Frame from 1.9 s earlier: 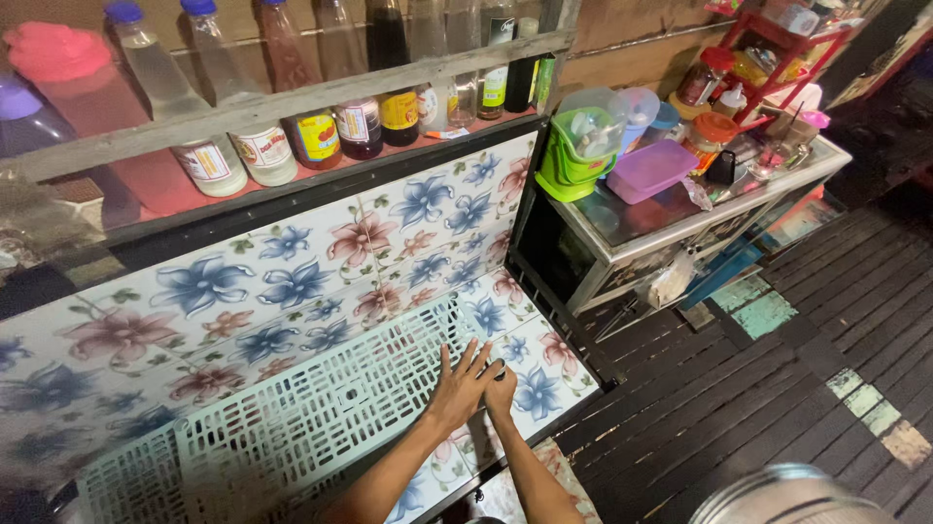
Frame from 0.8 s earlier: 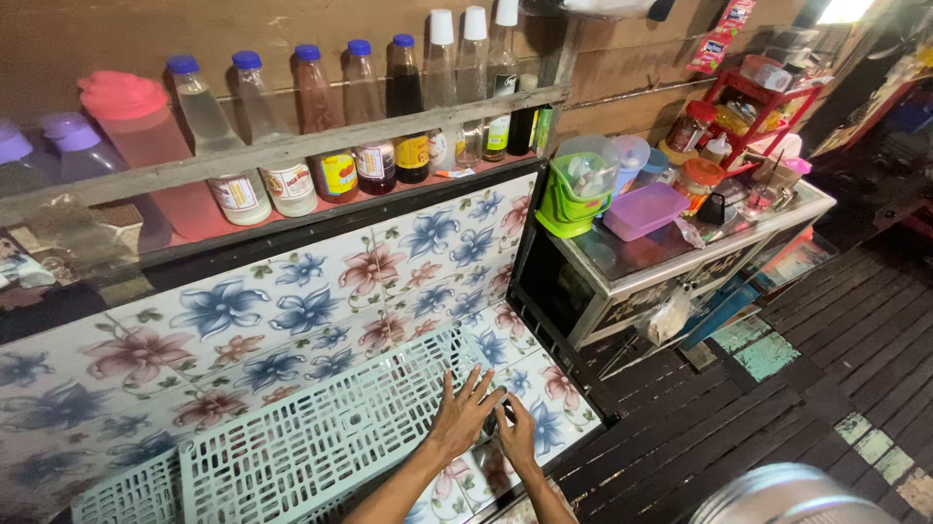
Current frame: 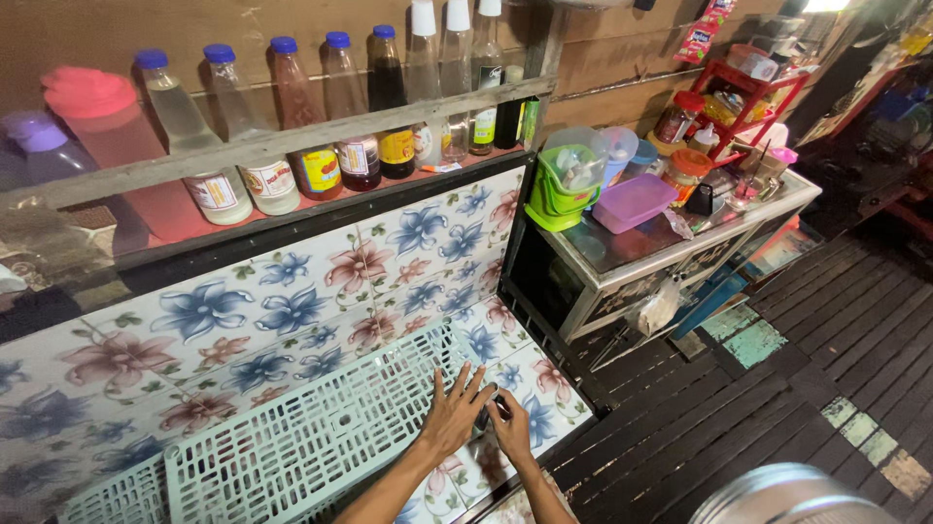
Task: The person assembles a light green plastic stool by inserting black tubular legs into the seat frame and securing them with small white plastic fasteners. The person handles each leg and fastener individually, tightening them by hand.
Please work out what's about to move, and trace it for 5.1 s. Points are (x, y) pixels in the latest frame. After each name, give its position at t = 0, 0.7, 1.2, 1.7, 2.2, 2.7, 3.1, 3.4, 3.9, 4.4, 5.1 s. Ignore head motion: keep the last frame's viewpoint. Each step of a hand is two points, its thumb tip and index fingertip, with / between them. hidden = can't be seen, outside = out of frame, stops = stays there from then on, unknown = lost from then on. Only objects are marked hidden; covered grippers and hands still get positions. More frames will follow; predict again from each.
left hand: (464, 420)/(488, 388) (466, 410)/(488, 386) (464, 410)/(488, 384) (466, 408)/(489, 383) (463, 409)/(489, 384) (466, 412)/(490, 385) (464, 412)/(490, 386) (464, 416)/(489, 387) (462, 426)/(469, 383) (426, 464)/(424, 413) (342, 520)/(319, 474)
right hand: (487, 400)/(491, 384) (490, 399)/(489, 392) (490, 398)/(491, 396) (489, 403)/(490, 392) (486, 404)/(490, 396) (489, 405)/(492, 397) (489, 407)/(493, 399) (486, 412)/(496, 394) (473, 425)/(499, 388) (465, 432)/(487, 394) (354, 502)/(354, 459)

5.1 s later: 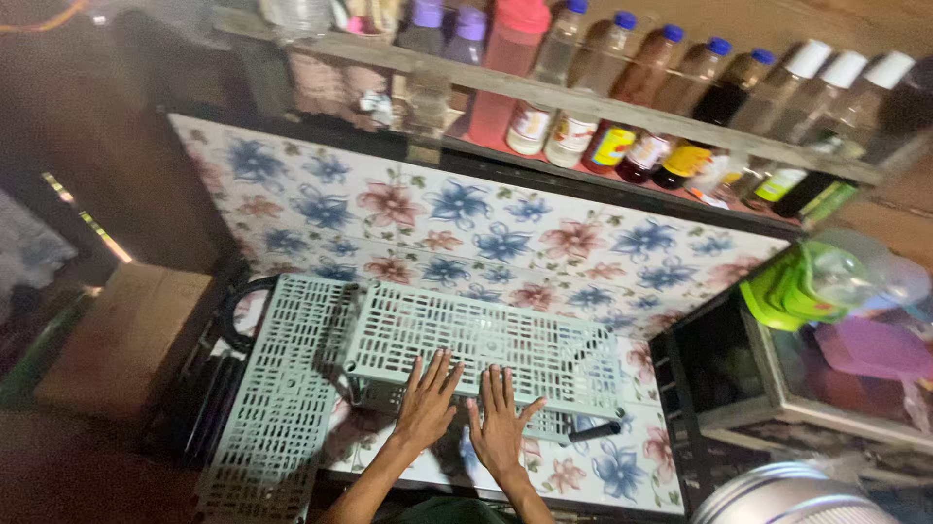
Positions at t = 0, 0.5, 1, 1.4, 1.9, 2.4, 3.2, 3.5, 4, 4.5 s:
left hand: (454, 408)/(461, 363) (404, 399)/(408, 356) (369, 381)/(376, 354) (361, 375)/(341, 352) (362, 367)/(343, 355) (363, 368)/(342, 354) (365, 371)/(354, 366) (364, 372)/(357, 369) (358, 373)/(361, 371) (355, 372)/(362, 374)
right hand: (472, 403)/(489, 373) (423, 397)/(434, 364) (389, 397)/(380, 360) (389, 385)/(376, 360) (384, 383)/(375, 359) (400, 389)/(377, 359) stops

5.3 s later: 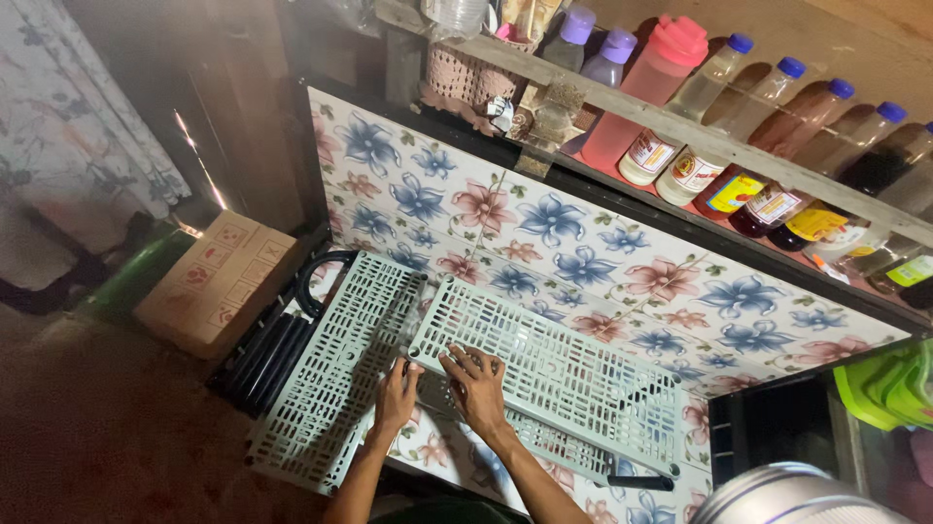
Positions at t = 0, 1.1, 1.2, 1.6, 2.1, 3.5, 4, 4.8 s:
left hand: (413, 364)/(414, 365) (429, 368)/(426, 339) (428, 370)/(425, 340) (438, 351)/(428, 322) (455, 310)/(449, 285) (434, 297)/(439, 272) (441, 291)/(444, 270) (435, 289)/(442, 265)
right hand: (454, 386)/(441, 356) (436, 388)/(437, 356) (437, 388)/(438, 355) (450, 361)/(451, 331) (462, 304)/(463, 284) (446, 282)/(455, 275) (443, 282)/(451, 277) (446, 280)/(454, 283)

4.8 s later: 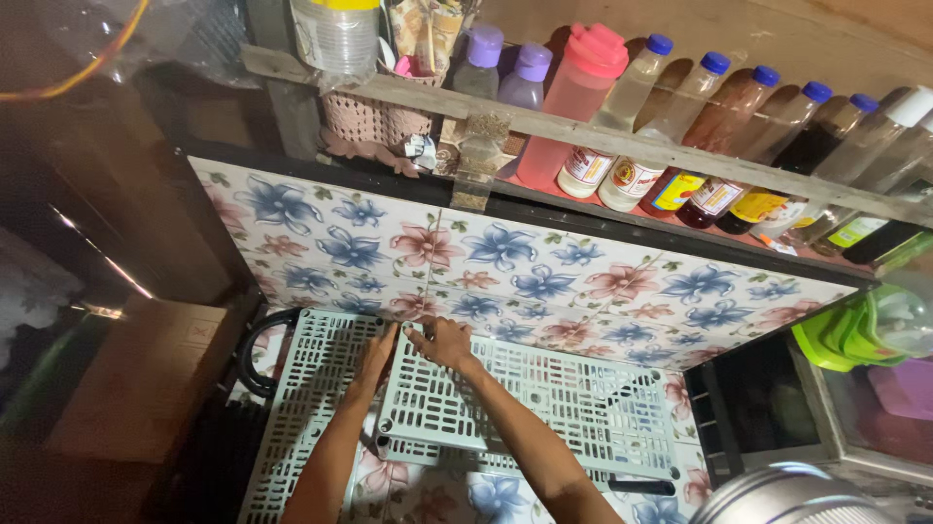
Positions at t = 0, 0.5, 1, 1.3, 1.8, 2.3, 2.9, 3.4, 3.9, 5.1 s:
left hand: (396, 337)/(398, 309) (395, 336)/(394, 331) (387, 343)/(393, 326) (381, 354)/(391, 338) (395, 346)/(399, 336) (415, 349)/(407, 319) (458, 367)/(434, 335) (500, 378)/(475, 340) (552, 391)/(532, 349) (654, 394)/(645, 361)
right hand: (404, 332)/(414, 330) (404, 330)/(409, 328) (404, 331)/(409, 326) (406, 332)/(416, 325) (409, 334)/(417, 325) (418, 354)/(415, 324) (472, 367)/(471, 340) (544, 373)/(544, 349) (592, 384)/(595, 362) (659, 388)/(657, 378)

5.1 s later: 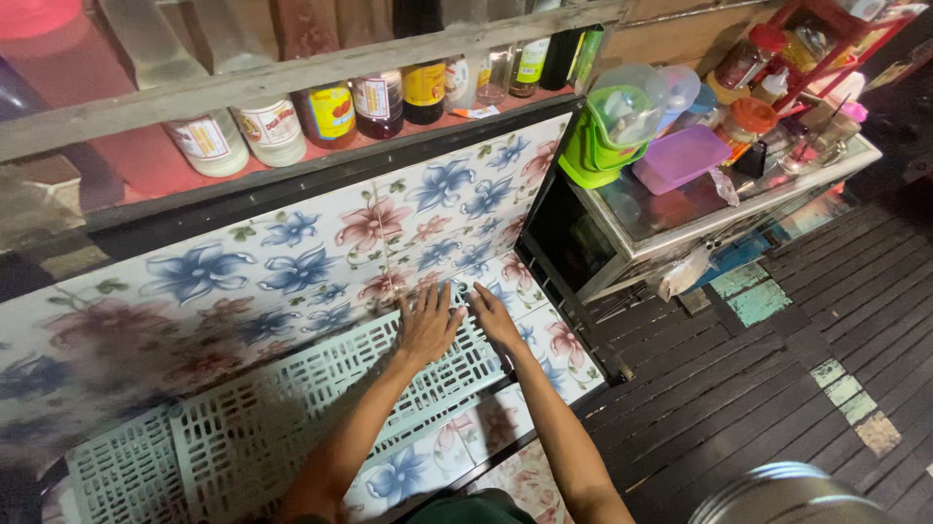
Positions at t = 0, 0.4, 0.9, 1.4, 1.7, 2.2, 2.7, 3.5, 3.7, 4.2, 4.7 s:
left hand: (463, 312)/(446, 283) (486, 307)/(475, 282) (461, 288)/(461, 282) (461, 286)/(461, 281) (459, 284)/(464, 280) (458, 285)/(454, 288) (455, 281)/(451, 284) stops
right hand: (473, 296)/(474, 283) (487, 288)/(473, 293) (466, 295)/(460, 296) (465, 292)/(462, 293) (462, 291)/(464, 289) (465, 291)/(466, 291) (458, 309)/(451, 286) (457, 303)/(455, 289) (455, 301)/(455, 288) (458, 303)/(452, 284) (458, 306)/(452, 279)

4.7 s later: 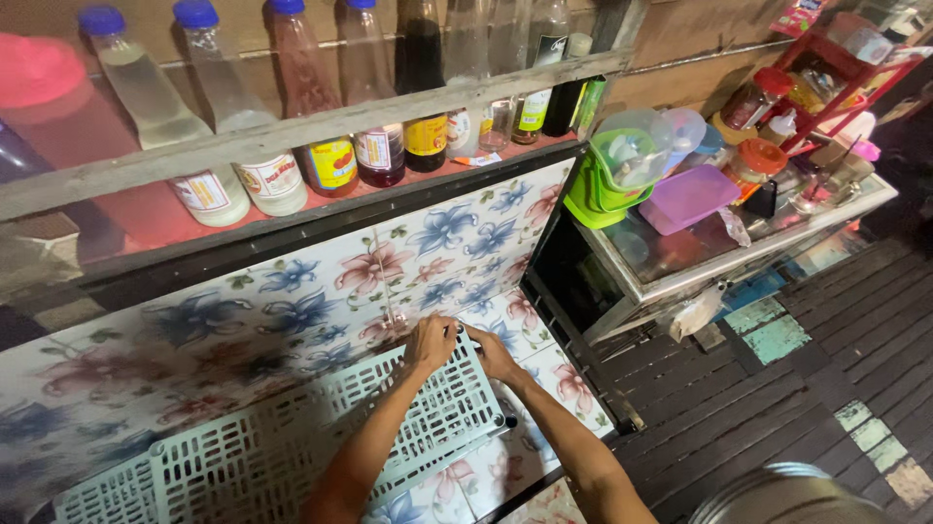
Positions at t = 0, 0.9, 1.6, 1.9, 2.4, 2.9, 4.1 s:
light green slotted plastic panel: (345, 432) (343, 429) (343, 424) (341, 421) (325, 431) (320, 426) (339, 422)
left hand: (455, 323)/(455, 324) (452, 320)/(452, 318) (451, 341)/(456, 322) (415, 366)/(420, 338) (341, 416)/(345, 375) (279, 448)/(248, 418) (188, 507)/(212, 501)
right hand: (461, 350)/(456, 323) (469, 344)/(463, 324) (465, 347)/(468, 328) (463, 348)/(467, 331) (357, 398)/(365, 366) (362, 396)/(353, 372) (469, 358)/(448, 355)

